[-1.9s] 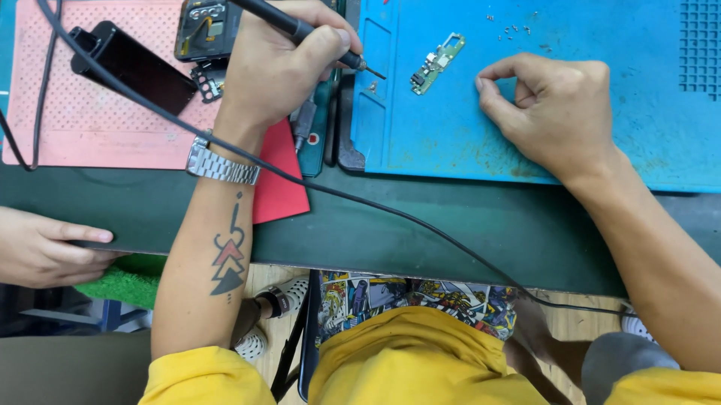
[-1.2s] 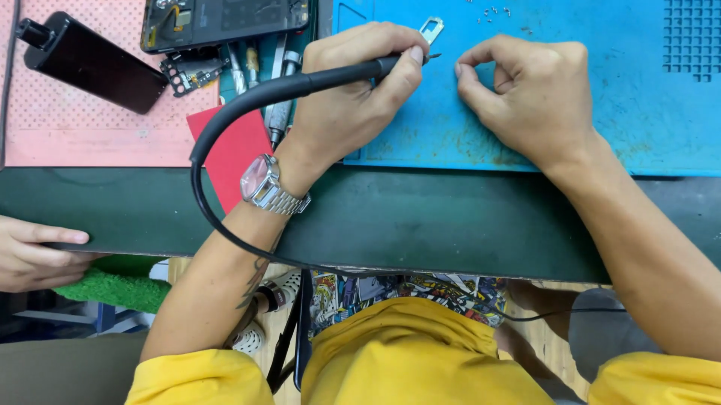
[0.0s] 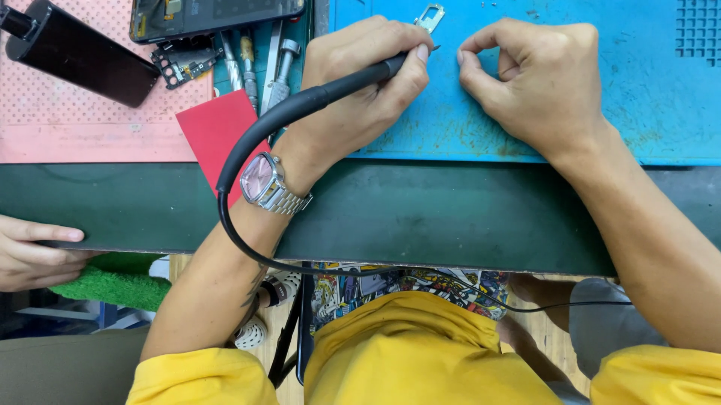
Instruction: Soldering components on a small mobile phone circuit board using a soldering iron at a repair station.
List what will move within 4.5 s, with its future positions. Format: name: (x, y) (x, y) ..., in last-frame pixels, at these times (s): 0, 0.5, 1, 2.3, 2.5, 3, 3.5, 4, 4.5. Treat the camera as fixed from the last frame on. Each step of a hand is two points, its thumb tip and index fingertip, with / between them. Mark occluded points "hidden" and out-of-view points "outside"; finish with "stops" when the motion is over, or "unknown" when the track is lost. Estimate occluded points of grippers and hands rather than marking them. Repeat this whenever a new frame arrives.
black corded soldering iron: (342, 87) (342, 87) (342, 86) (347, 89) (348, 90) (348, 91) (345, 94) (334, 85) (349, 100)

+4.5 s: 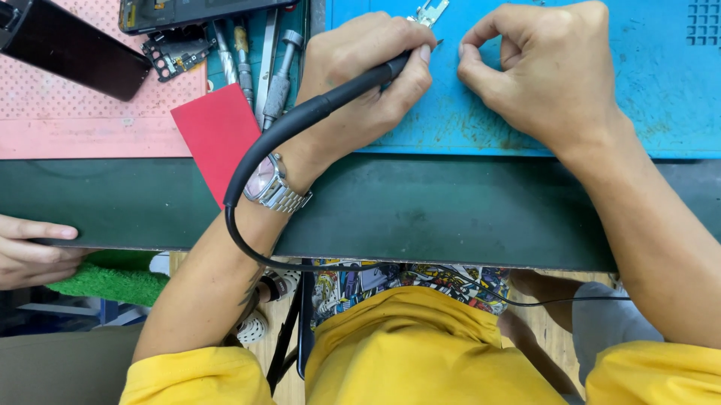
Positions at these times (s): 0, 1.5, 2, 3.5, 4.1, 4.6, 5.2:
black corded soldering iron: (346, 92) (348, 99) (344, 95) (343, 115) (350, 121) stops
left hand: (425, 48)/(432, 52) (427, 53)/(429, 55) (424, 51)/(429, 52) (419, 53)/(423, 60) stops
right hand: (473, 44)/(477, 52) (471, 45)/(477, 50) (474, 44)/(482, 51) (476, 39)/(495, 57) (472, 44)/(482, 55) (472, 45)/(483, 55) (473, 41)/(488, 57)

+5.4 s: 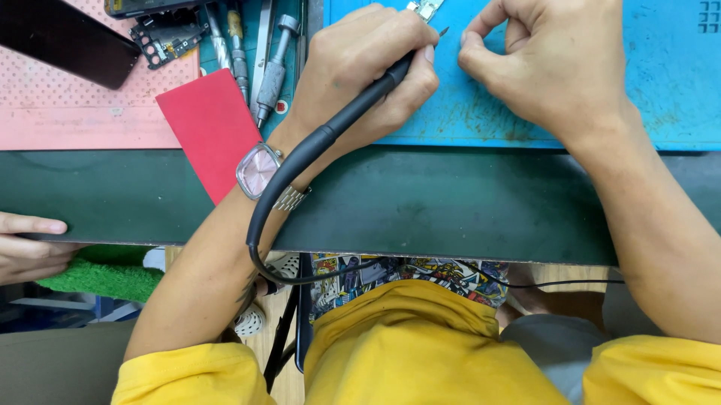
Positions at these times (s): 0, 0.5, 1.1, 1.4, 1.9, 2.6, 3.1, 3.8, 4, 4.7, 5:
black corded soldering iron: (349, 114) (357, 120) (343, 112) (348, 111) (348, 110) (352, 112) (369, 140) (352, 120) (355, 123) (358, 128) (360, 128)
left hand: (429, 45)/(426, 52) (431, 47)/(424, 59) (423, 44)/(425, 53) (424, 43)/(421, 49) (428, 42)/(422, 52) (431, 48)/(425, 54) (430, 59)/(412, 76) (425, 44)/(425, 50) (425, 48)/(421, 57) (427, 53)/(423, 64) (428, 54)/(424, 65)

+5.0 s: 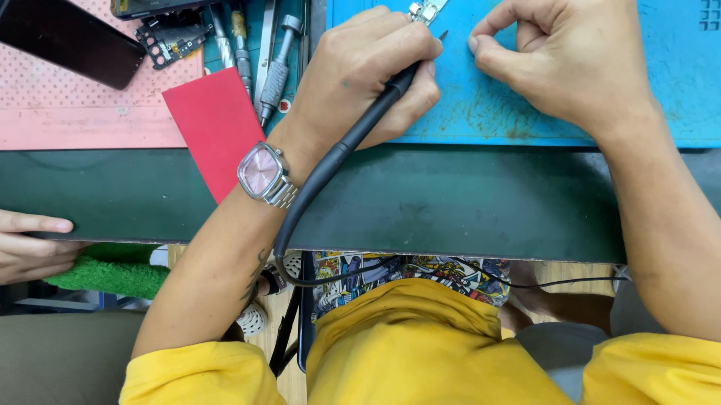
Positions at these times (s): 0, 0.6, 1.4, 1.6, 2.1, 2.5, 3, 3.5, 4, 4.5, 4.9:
black corded soldering iron: (362, 127) (386, 147) (289, 90) (198, 54) (218, 31) (221, 29) (218, 29) (211, 28) stops
left hand: (429, 54)/(425, 64) (418, 82)/(430, 81) outside outside (314, 13)/(317, 37) (318, 15)/(317, 37) (310, 16)/(314, 37) (307, 17)/(311, 41) (313, 19)/(313, 43) stops

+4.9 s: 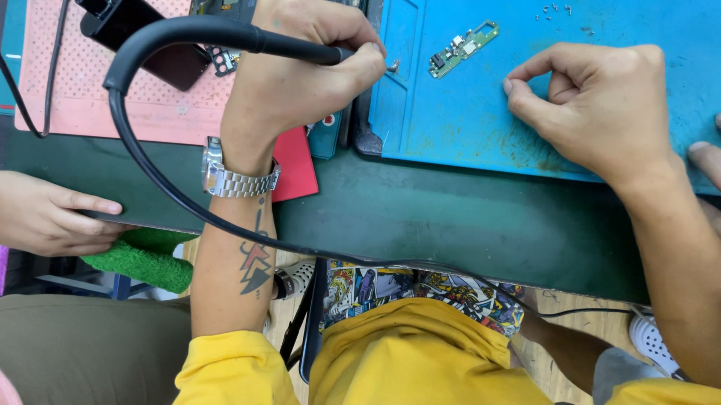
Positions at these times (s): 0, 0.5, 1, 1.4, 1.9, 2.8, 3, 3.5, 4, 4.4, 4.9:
black corded soldering iron: (284, 45) (278, 47) (383, 109) (379, 117) (376, 120) (383, 124) (383, 124) (386, 128) (384, 127) (387, 130) (389, 130)
left hand: (374, 46)/(363, 69) (372, 44)/(371, 66) (474, 67)/(482, 63) (467, 73)/(475, 74) (460, 76)/(465, 82) (463, 79)/(467, 87) (464, 79)/(466, 89) stops
right hand: (513, 80)/(527, 92) (511, 80)/(525, 93) (511, 79)/(516, 84) (510, 83)/(514, 94) stops

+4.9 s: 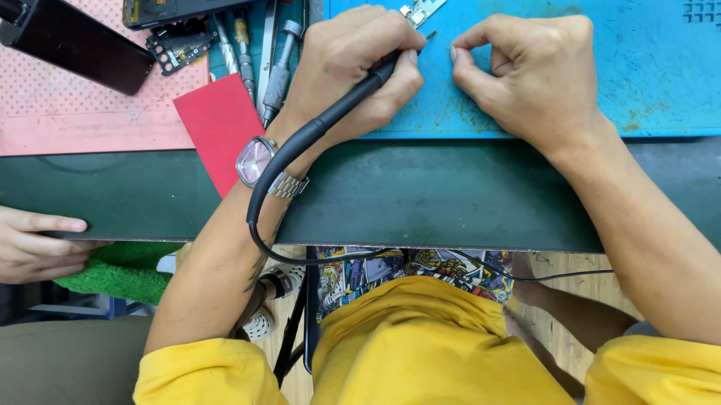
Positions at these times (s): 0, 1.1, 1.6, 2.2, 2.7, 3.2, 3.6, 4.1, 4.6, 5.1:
black corded soldering iron: (340, 108) (340, 109) (345, 108) (363, 127) (336, 114) (336, 116) (337, 116) (338, 119) (348, 129) (353, 137)
left hand: (411, 47)/(416, 55) (412, 47)/(416, 55) (417, 47)/(418, 53) (422, 59)/(424, 64) (412, 50)/(415, 56) (409, 57)/(417, 61) (409, 58)/(419, 63) (411, 59)/(420, 64) (417, 70)/(419, 71) (416, 77)/(421, 78)

